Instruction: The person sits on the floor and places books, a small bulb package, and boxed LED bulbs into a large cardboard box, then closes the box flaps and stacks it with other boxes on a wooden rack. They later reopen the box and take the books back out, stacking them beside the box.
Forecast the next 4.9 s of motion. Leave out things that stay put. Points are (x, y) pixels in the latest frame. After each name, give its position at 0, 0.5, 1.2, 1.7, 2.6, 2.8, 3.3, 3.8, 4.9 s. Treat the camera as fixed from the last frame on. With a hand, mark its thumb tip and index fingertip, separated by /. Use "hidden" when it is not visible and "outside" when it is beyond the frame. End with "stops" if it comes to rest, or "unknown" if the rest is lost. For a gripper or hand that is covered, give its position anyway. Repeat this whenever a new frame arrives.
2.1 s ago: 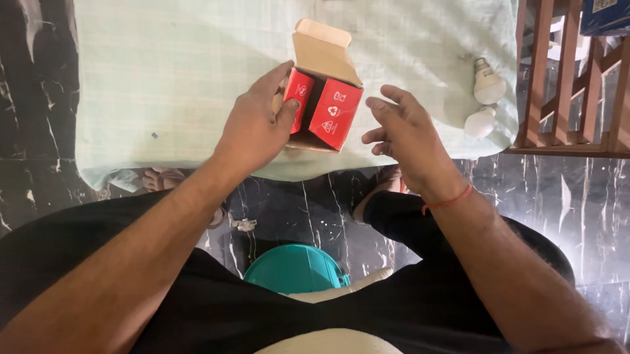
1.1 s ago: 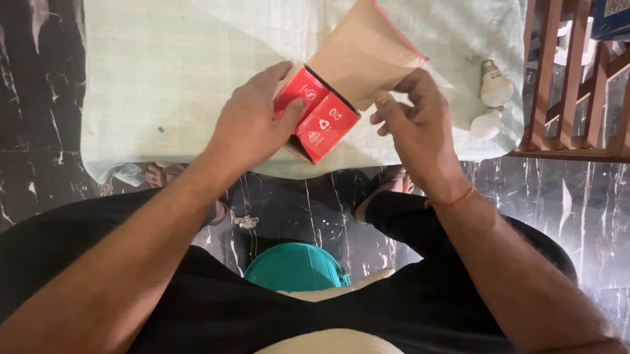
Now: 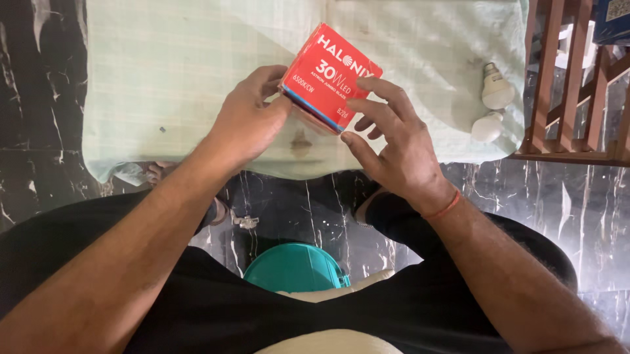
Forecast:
red and orange Halonix bulb box: (330, 81) (332, 81) (340, 82) (350, 88) (343, 102) (342, 100) (338, 93) (358, 99) (338, 105)
left hand: (288, 96)/(288, 72) (289, 85)/(292, 77) (295, 86)/(295, 82) (313, 110)/(310, 84) (309, 111)/(301, 85) (304, 106)/(298, 87) (307, 110)/(296, 82) (327, 122)/(319, 91) (340, 155)/(312, 144)
right hand: (345, 138)/(350, 104) (354, 123)/(368, 83) (354, 124)/(375, 77) (344, 141)/(379, 69) (409, 85)/(395, 85) (408, 84)/(425, 59) (391, 92)/(417, 62) (376, 106)/(408, 56) (396, 101)/(398, 82)

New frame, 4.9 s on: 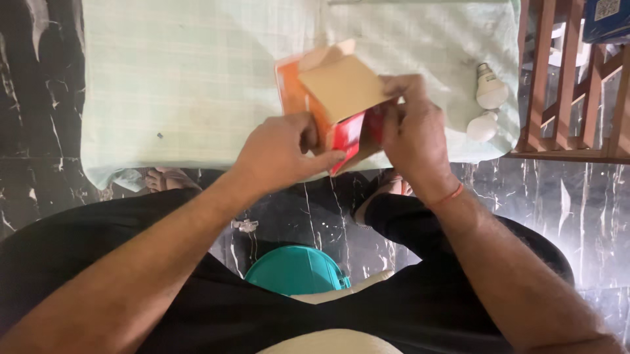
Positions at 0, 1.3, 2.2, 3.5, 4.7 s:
red and orange Halonix bulb box: (333, 108) (459, 59) (466, 73) (464, 79) (464, 79)
large blue Microtek cardboard box: (607, 20) (607, 20) (607, 20) (607, 20) outside
left hand: (336, 158)/(308, 147) (322, 176)/(310, 168) (318, 178)/(312, 164) outside outside
right hand: (390, 103)/(391, 84) (483, 95)/(506, 41) (490, 119)/(510, 69) (628, 59)/(601, 43) (609, 80)/(562, 52)

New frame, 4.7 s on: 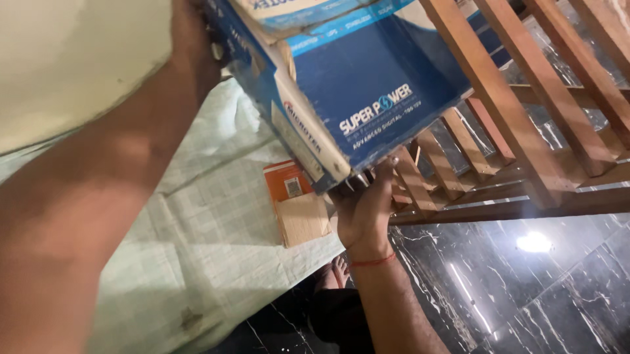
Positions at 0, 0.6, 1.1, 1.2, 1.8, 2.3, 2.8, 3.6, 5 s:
large blue Microtek cardboard box: (345, 74) (339, 82) (256, 111) (208, 125) (10, 254) (3, 276) (38, 275) outside outside
left hand: outside (247, 24)/(261, 50) (121, 87)/(157, 94) (65, 126)/(106, 117) outside outside outside (53, 327)/(14, 306) outside
right hand: (391, 160)/(357, 148) (417, 139)/(386, 125) (361, 156)/(339, 147) (336, 156)/(315, 150) (169, 208)/(141, 225) (135, 225)/(108, 248) (155, 228)/(146, 243) outside (159, 284)/(159, 250)

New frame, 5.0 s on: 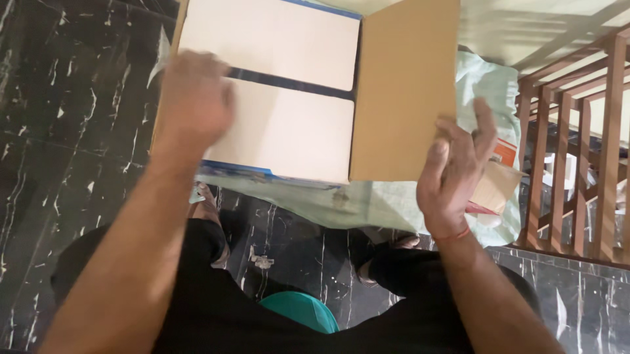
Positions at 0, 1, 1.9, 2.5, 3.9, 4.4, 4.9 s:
large blue Microtek cardboard box: (266, 93) (266, 97) (263, 99) (243, 103) (248, 99) (255, 101) (252, 96)
left hand: (227, 89)/(223, 73) (234, 112)/(223, 117) (274, 187)/(288, 182) (261, 194)/(260, 193) (303, 195)/(305, 193) (306, 193)/(306, 191) (309, 192)/(307, 189)
right hand: (439, 141)/(441, 121) (367, 148)/(351, 153) (344, 162)/(342, 156) (323, 169)/(331, 154) (311, 26)/outside (312, 52)/(314, 7) (244, 106)/(248, 109)

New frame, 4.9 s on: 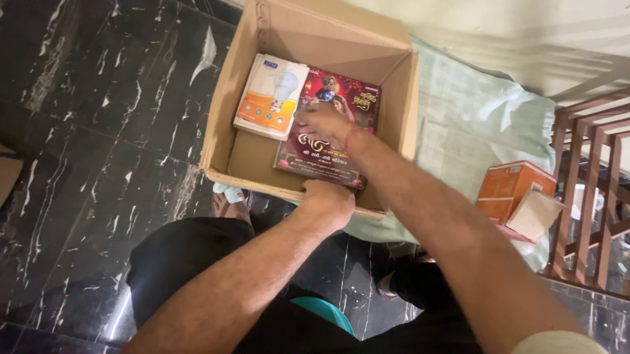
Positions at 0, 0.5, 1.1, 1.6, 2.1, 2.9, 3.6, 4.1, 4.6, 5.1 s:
white and orange JPM bulb package: (272, 94) (271, 89) (274, 86) (455, 78) (481, 117) (542, 108) (538, 102) (487, 139) (494, 150) (494, 150)
white Think and Grow Rich book: (262, 129) (264, 123) (264, 120) (409, 92) (411, 116) (421, 119) (403, 115) (439, 144) (435, 154) (435, 154)
left hand: (345, 203)/(341, 199) (354, 201)/(351, 188) (347, 209)/(345, 202) (365, 151)/(356, 151) (399, 125)/(406, 121) (388, 133)/(384, 123) (397, 135)/(394, 120) (299, 133)/(296, 110) (294, 147)/(285, 140) (299, 146)/(282, 136)
right hand: (290, 113)/(291, 116) (273, 94)/(276, 100) (273, 87)/(271, 92) (464, 99)/(431, 95) (443, 144)/(436, 127) (498, 135)/(490, 136) (430, 152)/(417, 139) (464, 161)/(461, 158) (423, 163)/(440, 146) (370, 199)/(378, 169)

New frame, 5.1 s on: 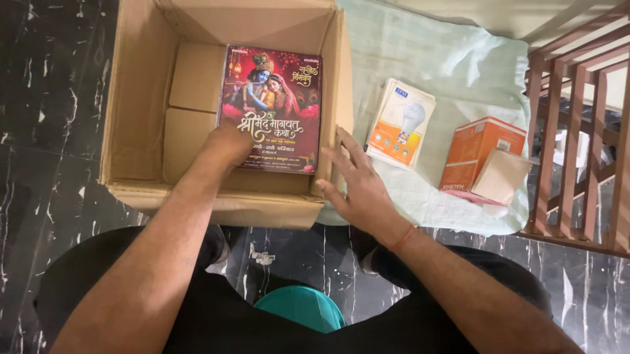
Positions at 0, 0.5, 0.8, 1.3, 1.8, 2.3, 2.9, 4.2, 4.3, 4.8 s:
maroon Krishna booklet: (270, 109) (271, 108) (270, 108) (270, 107) (278, 95) (264, 92) (395, 69) (406, 106) stops
maroon Krishna booklet: hidden hidden hidden hidden (235, 89) (235, 89) (235, 89) (267, 104) (267, 103) (270, 108)
left hand: (251, 134)/(234, 126) (248, 133)/(233, 123) (249, 131)/(238, 119) (242, 128)/(215, 110) (255, 114)/(267, 109) (193, 89)/(226, 70) (289, 110)/(283, 97) (218, 125)/(200, 121) (215, 126)/(201, 124) (224, 138)/(213, 136)
right hand: (320, 184)/(325, 150) (320, 184)/(326, 150) (320, 184)/(324, 150) (319, 183)/(324, 149) (330, 174)/(334, 142) (421, 117)/(381, 107) (451, 104)/(453, 76) (397, 142)/(406, 121) (393, 144)/(403, 120) (385, 147)/(398, 110)

